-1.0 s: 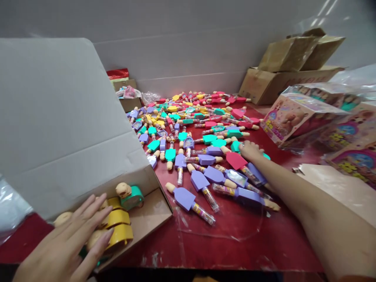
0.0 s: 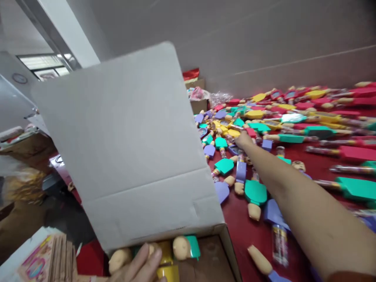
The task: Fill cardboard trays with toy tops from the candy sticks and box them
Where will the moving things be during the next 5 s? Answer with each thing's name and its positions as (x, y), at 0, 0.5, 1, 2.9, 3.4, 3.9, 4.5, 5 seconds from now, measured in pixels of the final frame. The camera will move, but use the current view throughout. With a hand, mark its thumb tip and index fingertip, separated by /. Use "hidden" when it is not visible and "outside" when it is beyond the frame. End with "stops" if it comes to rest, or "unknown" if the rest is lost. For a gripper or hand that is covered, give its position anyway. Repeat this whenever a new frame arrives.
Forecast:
yellow toy candy stick: (234, 134) (240, 163) outside hidden (369, 281) stops
yellow toy candy stick: hidden hidden hidden hidden outside (278, 278) outside outside

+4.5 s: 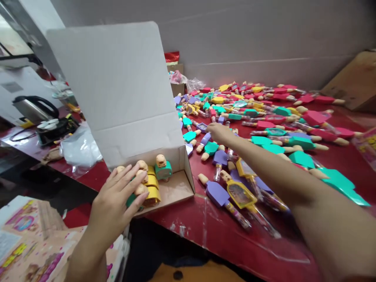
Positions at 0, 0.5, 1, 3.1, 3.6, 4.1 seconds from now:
green toy candy stick: hidden (196, 132) (203, 178) (164, 171) stops
red toy candy stick: (289, 178) (289, 178) (289, 178) (289, 178) (287, 164) (214, 200)
right hand: (209, 133)/(203, 133) (203, 132)/(204, 132) (197, 160)/(205, 163) (171, 197)/(166, 182) (278, 164)/(292, 147) unknown

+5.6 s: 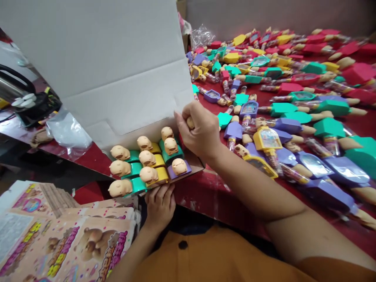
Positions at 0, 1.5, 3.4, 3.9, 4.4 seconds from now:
red toy candy stick: (191, 124) hidden hidden (183, 132) (183, 132)
red toy candy stick: hidden hidden hidden (206, 187) (212, 145)
right hand: (179, 111)/(184, 123) (181, 115)/(177, 119) unknown

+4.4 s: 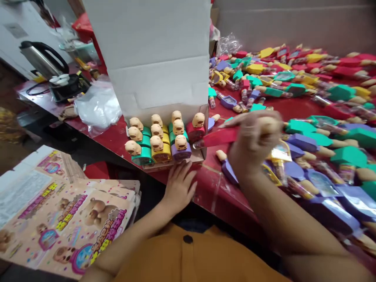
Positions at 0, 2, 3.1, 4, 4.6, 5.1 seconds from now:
printed cardboard display box: (164, 114) (164, 114) (187, 187) (181, 133) (184, 131) (169, 136)
red toy candy stick: (223, 137) (201, 136) hidden hidden hidden hidden
left hand: (195, 181)/(196, 174) (196, 184)/(196, 177) (127, 189)/(136, 183) (145, 160)/(140, 159) (144, 161)/(143, 161) (145, 161)/(145, 162)
right hand: (232, 120)/(233, 129) (224, 134)/(231, 132) (255, 200)/(224, 192) (199, 154)/(204, 156) (196, 153)/(204, 157) (154, 139)/(130, 111)

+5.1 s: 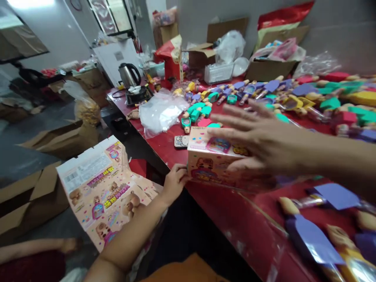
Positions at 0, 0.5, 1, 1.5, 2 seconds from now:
printed cardboard display box: (226, 159) (241, 165) (244, 159) (256, 158) (256, 158)
clear plastic bag: hidden (159, 109) (158, 110) (158, 147) (156, 228)
left hand: (190, 175)/(190, 176) (164, 121)/(158, 117) (149, 103)/(153, 107) unknown
right hand: (234, 168)/(211, 131) (239, 171)/(216, 142) (230, 160)/(217, 135) (255, 191)/(200, 176) (163, 219)/(169, 220)

